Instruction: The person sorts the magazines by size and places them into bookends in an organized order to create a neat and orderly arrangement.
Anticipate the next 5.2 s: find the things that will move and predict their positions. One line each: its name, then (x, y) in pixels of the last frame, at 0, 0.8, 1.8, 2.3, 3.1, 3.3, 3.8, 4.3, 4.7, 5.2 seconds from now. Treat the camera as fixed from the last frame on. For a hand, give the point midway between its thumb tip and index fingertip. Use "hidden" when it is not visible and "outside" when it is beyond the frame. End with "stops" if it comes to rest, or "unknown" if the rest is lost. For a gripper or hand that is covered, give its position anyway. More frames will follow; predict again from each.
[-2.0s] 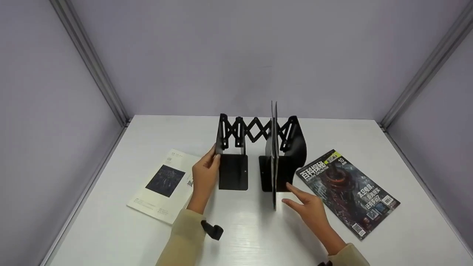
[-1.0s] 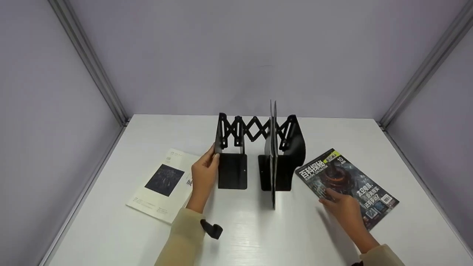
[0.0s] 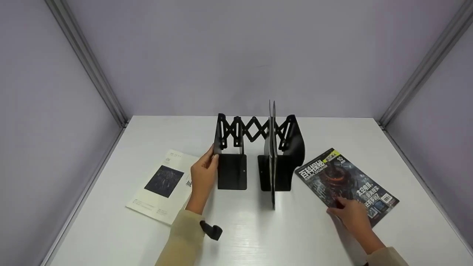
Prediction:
colorful magazine with dark front and green back cover: (347, 191) (347, 188) (358, 183) (360, 181) (369, 175) (374, 175) (369, 172) (366, 171) (363, 172) (346, 174)
right hand: (331, 201) (336, 208) (362, 203) (371, 206) (380, 200) (384, 199) (384, 199) (386, 200) (386, 202) (374, 205)

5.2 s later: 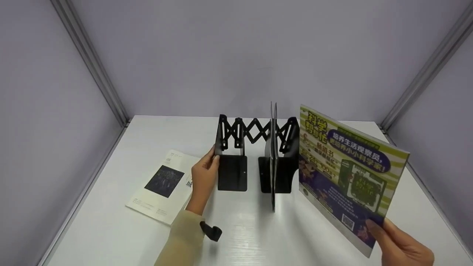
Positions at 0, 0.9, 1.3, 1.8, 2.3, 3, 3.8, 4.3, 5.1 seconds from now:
colorful magazine with dark front and green back cover: (347, 177) (306, 158) (294, 155) (287, 154) (281, 154) (274, 156) stops
right hand: (375, 209) (324, 182) (310, 178) (298, 180) (287, 182) (278, 182) (278, 182) (302, 176) (304, 151)

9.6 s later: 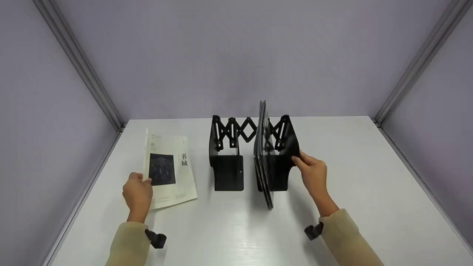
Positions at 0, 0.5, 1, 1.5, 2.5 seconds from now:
white magazine with dark square picture: (166, 171) (169, 153) (173, 158) (175, 161) (186, 165)
left hand: (148, 176) (158, 175) (165, 181) (169, 182) (179, 181)

